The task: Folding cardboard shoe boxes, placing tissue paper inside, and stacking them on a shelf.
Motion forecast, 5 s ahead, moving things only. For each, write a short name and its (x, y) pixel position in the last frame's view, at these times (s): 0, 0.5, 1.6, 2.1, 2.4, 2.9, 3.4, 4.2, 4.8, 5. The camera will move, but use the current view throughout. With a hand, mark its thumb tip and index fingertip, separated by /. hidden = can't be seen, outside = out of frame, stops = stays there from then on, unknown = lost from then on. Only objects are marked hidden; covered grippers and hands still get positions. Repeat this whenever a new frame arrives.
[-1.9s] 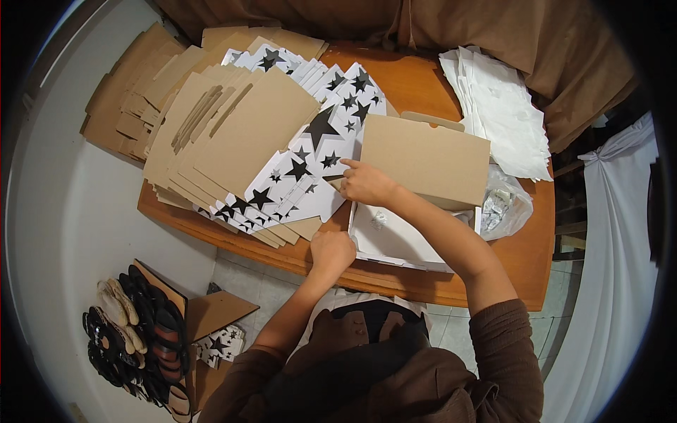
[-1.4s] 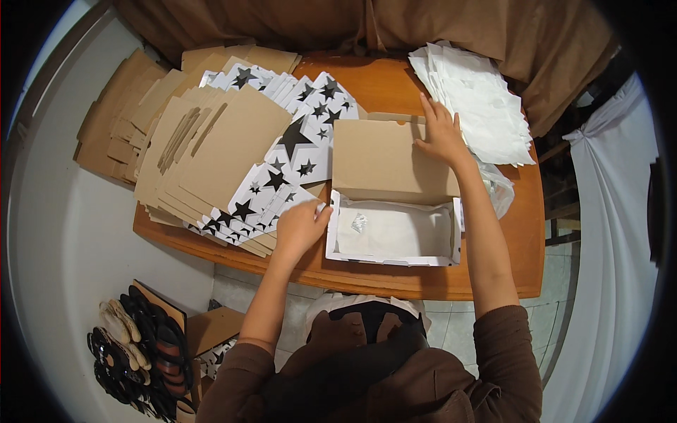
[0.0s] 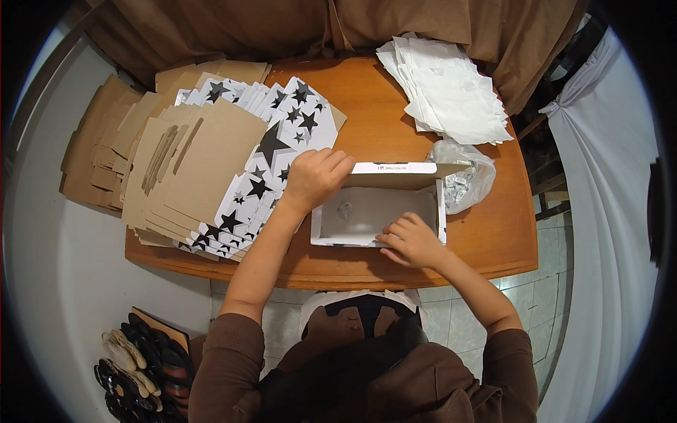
left hand: (345, 169)/(346, 166) (348, 215)/(347, 214) (344, 238)/(352, 226) (343, 240)/(349, 233) (346, 242)/(349, 233) (367, 251)/(367, 244) (363, 250)/(368, 245) (369, 244)/(376, 233) (376, 245)/(377, 232) (369, 242)/(367, 229)
right hand: (388, 248)/(383, 241) (385, 264)/(377, 255) (404, 247)/(400, 230) (406, 254)/(401, 238) (403, 251)/(400, 240) (385, 257)/(386, 247) (388, 256)/(383, 247) (387, 251)/(385, 245) (405, 195)/(413, 179) (417, 212)/(423, 192)

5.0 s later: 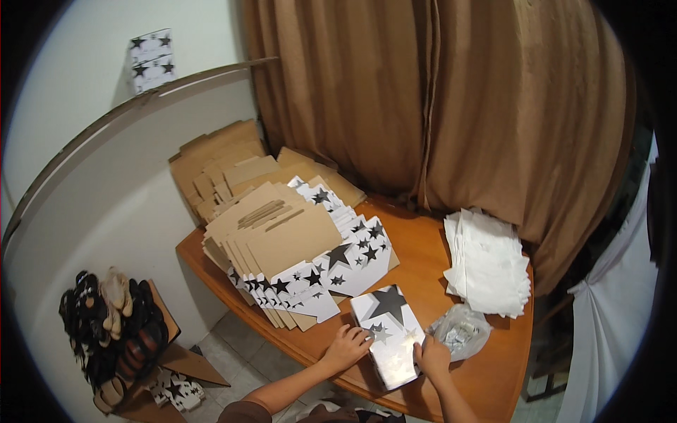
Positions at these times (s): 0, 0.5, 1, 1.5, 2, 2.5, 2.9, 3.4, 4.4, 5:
star-patterned shoe box: (391, 336) (389, 333) (405, 322) (392, 308) (211, 128) (165, 13) (166, 15) (162, 24) stops
left hand: (367, 351)/(371, 340) (366, 393)/(359, 365) (382, 353)/(383, 314) (368, 345)/(393, 310) (175, 184)/(184, 150) (119, 43)/(135, 22) (128, 40)/(144, 15) (133, 49)/(146, 16) (153, 52)/(139, 30) (154, 54)/(141, 37)
right hand: (416, 347)/(428, 335) (408, 377)/(422, 353) (423, 345)/(419, 317) (430, 328)/(409, 310) (235, 162)/(199, 140) (168, 27)/(148, 16) (175, 24)/(153, 10) (175, 26)/(157, 12) (168, 44)/(168, 21) (169, 45)/(168, 27)

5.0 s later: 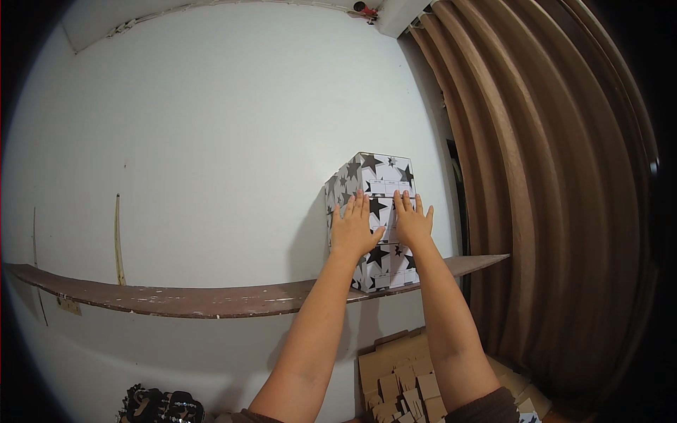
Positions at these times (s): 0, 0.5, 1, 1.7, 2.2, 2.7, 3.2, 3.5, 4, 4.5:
left hand: (381, 229)/(362, 195) (377, 249)/(363, 223) (429, 362)/(426, 345) outside unknown
right hand: (399, 220)/(397, 192) (418, 231)/(417, 218) (441, 347)/(443, 342) outside unknown

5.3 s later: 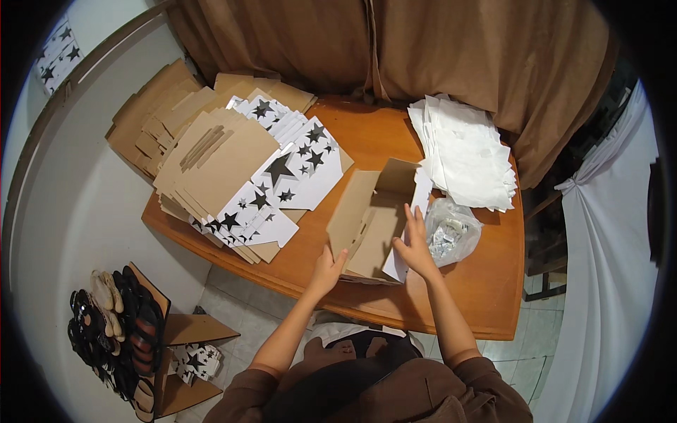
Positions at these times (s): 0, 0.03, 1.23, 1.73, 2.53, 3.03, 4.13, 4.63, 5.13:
left hand: (341, 248)/(334, 237) (341, 248)/(334, 235) (380, 184)/(386, 158) (363, 223)/(366, 210) (375, 241)/(369, 237) (370, 239)/(362, 235) (377, 185)/(390, 179) (373, 197)/(385, 195) (370, 192)/(379, 187)
right hand: (396, 237)/(408, 202) (393, 237)/(405, 202) (385, 243)/(390, 212) (378, 247)/(382, 220) (397, 233)/(392, 219) (398, 235)/(388, 221) (381, 217)/(397, 194) stops

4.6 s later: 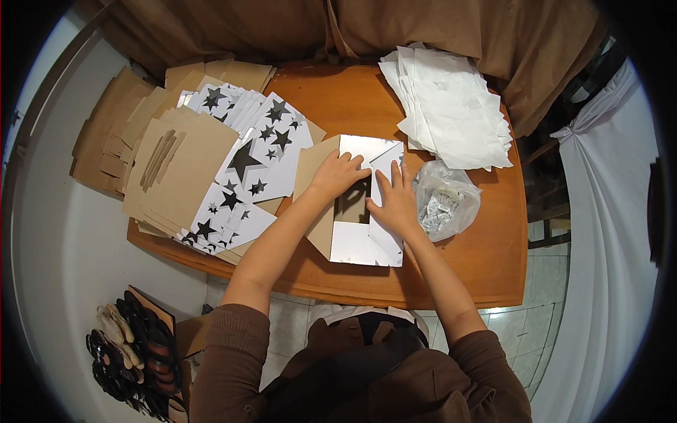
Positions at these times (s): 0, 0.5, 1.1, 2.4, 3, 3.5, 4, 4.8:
star-patterned shoe box: (366, 201) (365, 202) (365, 202) (367, 200) (363, 196) (352, 145) (381, 198) (356, 205)
left hand: (353, 175)/(367, 170) (348, 171)/(357, 164) (356, 173)/(360, 151) (359, 207)/(354, 183) (347, 180)/(341, 177) (269, 146)/(307, 142) (347, 217)/(325, 176) (325, 228)/(329, 217)
right hand: (371, 200)/(379, 171) (369, 199)/(378, 171) (369, 198)/(378, 171) (384, 199)/(394, 173) (382, 196)/(399, 170) (415, 170)/(412, 157) (411, 179)/(410, 180) (353, 265)/(370, 231)

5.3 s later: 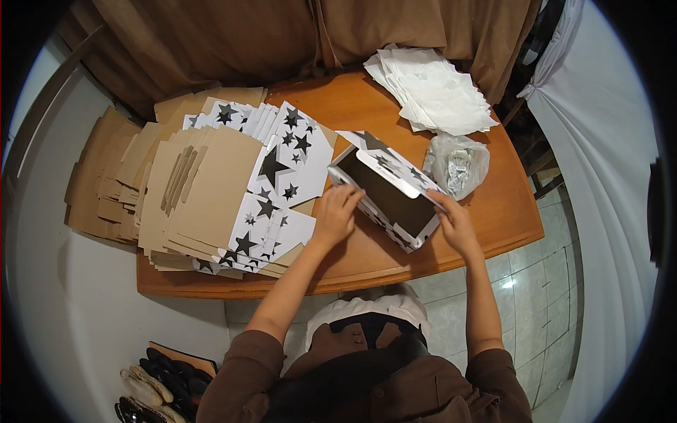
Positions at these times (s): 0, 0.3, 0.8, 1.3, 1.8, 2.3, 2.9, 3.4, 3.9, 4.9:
star-patterned shoe box: (387, 192) (392, 190) (380, 194) (385, 199) (384, 197) (363, 186) stops
white tissue paper sheet: (435, 91) (435, 91) (435, 91) (435, 91) (435, 91) (435, 91) (435, 91) (435, 91) (438, 93) (369, 100)
left hand: (354, 211)/(359, 197) (330, 212)/(341, 201) (336, 249)/(339, 241) (345, 265)/(351, 254) (350, 259)/(351, 250) (349, 252)/(351, 243) (366, 239)/(370, 224) (428, 167)/(430, 158) (437, 145)/(436, 135) (373, 112)/(384, 101)
right hand: (437, 211)/(430, 193) (453, 166)/(454, 161) (424, 164)/(428, 134) (350, 243)/(332, 232) (351, 247)/(332, 234) (421, 232)/(411, 223) (426, 221)/(415, 209) (448, 161)/(440, 154) (460, 132)/(452, 125) (466, 110)/(459, 107)

